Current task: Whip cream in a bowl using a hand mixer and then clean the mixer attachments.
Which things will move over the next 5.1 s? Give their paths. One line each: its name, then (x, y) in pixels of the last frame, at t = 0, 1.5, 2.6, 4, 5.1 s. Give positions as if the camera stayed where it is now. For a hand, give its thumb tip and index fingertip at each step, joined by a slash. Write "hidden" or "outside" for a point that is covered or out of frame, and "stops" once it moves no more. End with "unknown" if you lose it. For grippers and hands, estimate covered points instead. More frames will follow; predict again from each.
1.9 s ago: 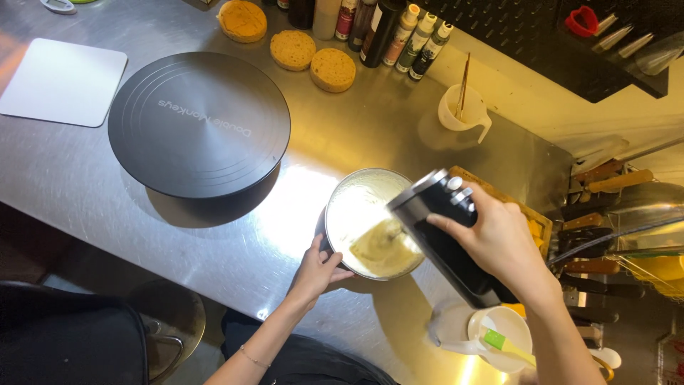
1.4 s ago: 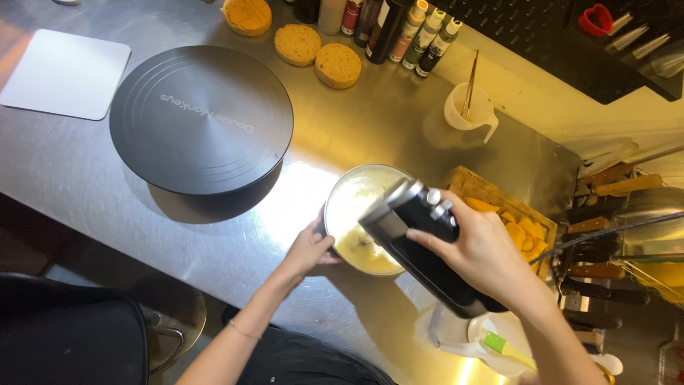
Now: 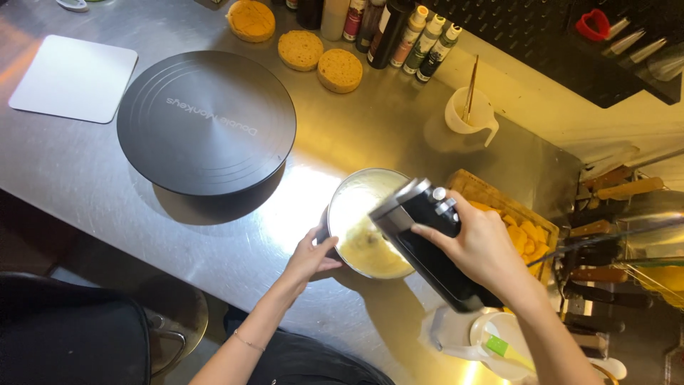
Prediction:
black and silver hand mixer: (436, 244) (441, 232) (440, 214) (473, 226) (442, 226)
pair of metal beaters: (374, 237) (383, 225) (377, 196) (412, 211) (380, 209)
left hand: (335, 237)/(322, 226) (334, 213)/(324, 200) (351, 249)/(328, 225) (351, 246)/(330, 224) (350, 224)/(342, 200)
right hand: (418, 228)/(438, 202) (420, 207)/(446, 193) (431, 185)/(455, 167) (459, 208)/(487, 171) (430, 205)/(450, 183)

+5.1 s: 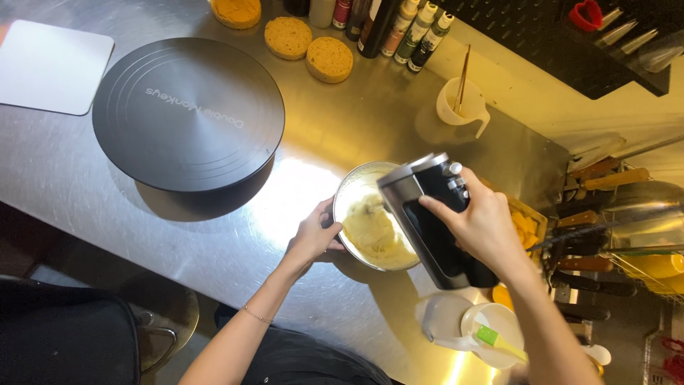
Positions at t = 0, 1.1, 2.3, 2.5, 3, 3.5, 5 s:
black and silver hand mixer: (436, 222) (426, 222) (450, 235) (443, 222) (429, 221) (429, 223) (453, 242)
pair of metal beaters: (374, 205) (362, 203) (387, 229) (380, 201) (362, 205) (369, 200) (390, 231)
left hand: (342, 221)/(334, 196) (339, 236)/(324, 218) (339, 206)/(337, 186) (338, 213)/(323, 198) (345, 240)/(327, 237) (358, 259)/(332, 258) (344, 253)/(326, 224)
right hand: (424, 201)/(444, 180) (416, 208)/(436, 173) (434, 216)/(454, 185) (434, 202)/(456, 176) (417, 201)/(437, 173) (418, 205)/(440, 180) (436, 223)/(460, 200)

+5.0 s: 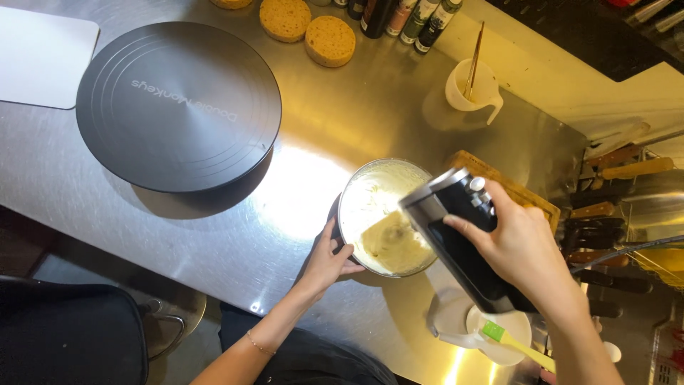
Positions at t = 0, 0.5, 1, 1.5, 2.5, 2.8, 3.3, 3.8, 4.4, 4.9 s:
black and silver hand mixer: (466, 240) (456, 223) (465, 213) (471, 247) (473, 237) (452, 216) (449, 224) (441, 212) (444, 239) (451, 240)
pair of metal beaters: (399, 227) (392, 200) (390, 189) (393, 236) (401, 224) (378, 191) (381, 202) (376, 188) (375, 220) (381, 218)
left hand: (350, 245)/(332, 215) (345, 227)/(339, 197) (340, 198)/(324, 184) (350, 241)/(328, 220) (350, 240)/(329, 214) (349, 240)/(331, 214) (347, 234)/(335, 208) (344, 203)/(342, 186) (360, 241)/(360, 242) (334, 228)/(351, 250)
right hand: (448, 219)/(475, 194) (444, 203)/(469, 176) (462, 189)/(487, 174) (452, 228)/(474, 198) (459, 218)/(483, 193) (451, 194)/(474, 174) (439, 206)/(460, 181) (430, 186)/(456, 158) (433, 224)/(451, 195) (439, 220)/(460, 200)

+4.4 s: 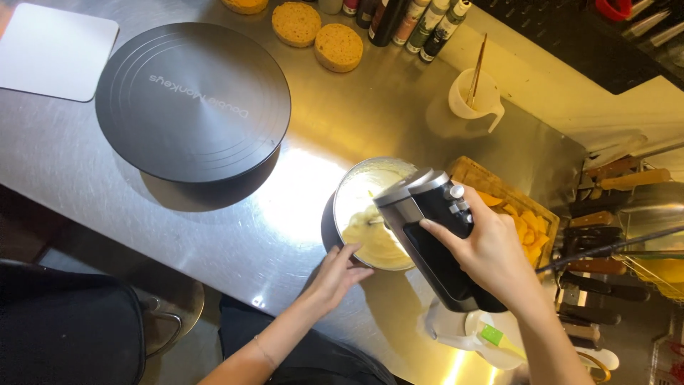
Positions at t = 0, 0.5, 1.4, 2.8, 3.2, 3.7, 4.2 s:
black and silver hand mixer: (438, 240) (445, 240) (471, 250) (457, 222) (436, 204) (427, 252) (403, 196)
metal bowl of cream: (383, 214) (389, 210) (387, 208) (384, 208) (384, 206) (380, 201) (377, 196)
pair of metal beaters: (371, 219) (377, 217) (397, 235) (389, 203) (377, 176) (363, 221) (343, 165)
left hand: (357, 241)/(356, 243) (331, 228)/(347, 251) (351, 234)/(328, 222) (361, 244)/(335, 233) (345, 228)/(330, 215) (346, 226)/(336, 201) (343, 218)/(336, 195)
right hand: (427, 224)/(446, 197) (433, 221)/(455, 201) (453, 233)/(480, 207) (447, 198)/(470, 175) (432, 175)/(459, 161) (415, 228)/(449, 218) (396, 170)/(428, 158)

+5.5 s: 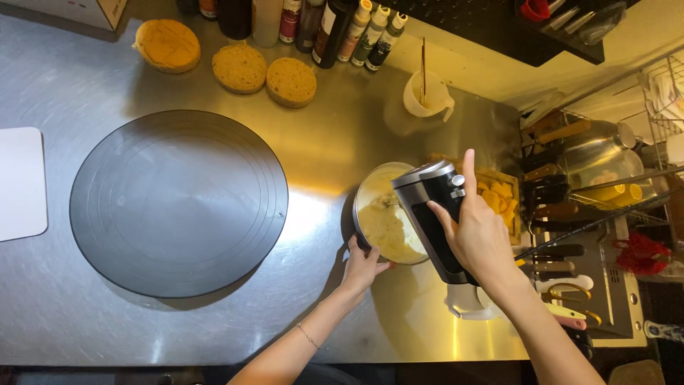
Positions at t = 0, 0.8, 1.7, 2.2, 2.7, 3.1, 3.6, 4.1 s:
black and silver hand mixer: (440, 221) (483, 224) (451, 216) (460, 226) (474, 237) (485, 247) (506, 259) (533, 269)
metal bowl of cream: (395, 213) (381, 213) (386, 215) stops
pair of metal beaters: (388, 201) (423, 230) (393, 210) hidden hidden hidden hidden (442, 251)
left hand: (375, 247)/(354, 236) (374, 258)/(342, 247) (357, 238)/(337, 219) (445, 193)/(421, 161) (488, 193)/(451, 160) (501, 204)/(467, 168) (513, 219)/(492, 179) (433, 255)/(435, 246)
right hand: (431, 206)/(479, 150) (473, 206)/(482, 180) (444, 204)/(454, 169) (441, 210)/(451, 171) (458, 213)/(466, 186) (469, 224)/(478, 196) (487, 235)/(495, 206) (532, 254)/(544, 225)

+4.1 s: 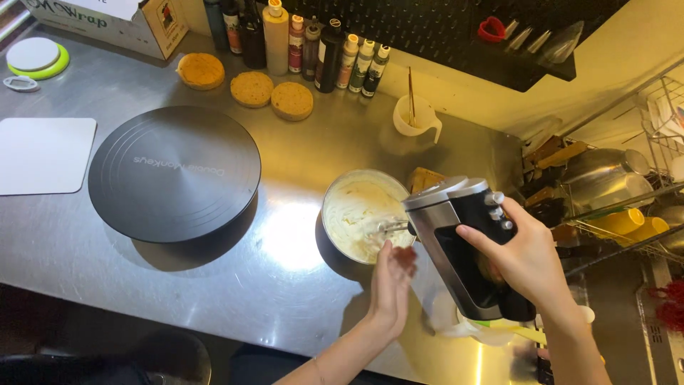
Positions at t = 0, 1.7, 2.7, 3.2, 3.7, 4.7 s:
black and silver hand mixer: (468, 248) outside hidden hidden hidden hidden
pair of metal beaters: (383, 228) hidden hidden hidden (329, 258) outside
right hand: (463, 230)/(482, 207) outside (447, 156)/(449, 146) (436, 147)/(441, 146) (397, 238)/(429, 205) (99, 295)/(105, 277)

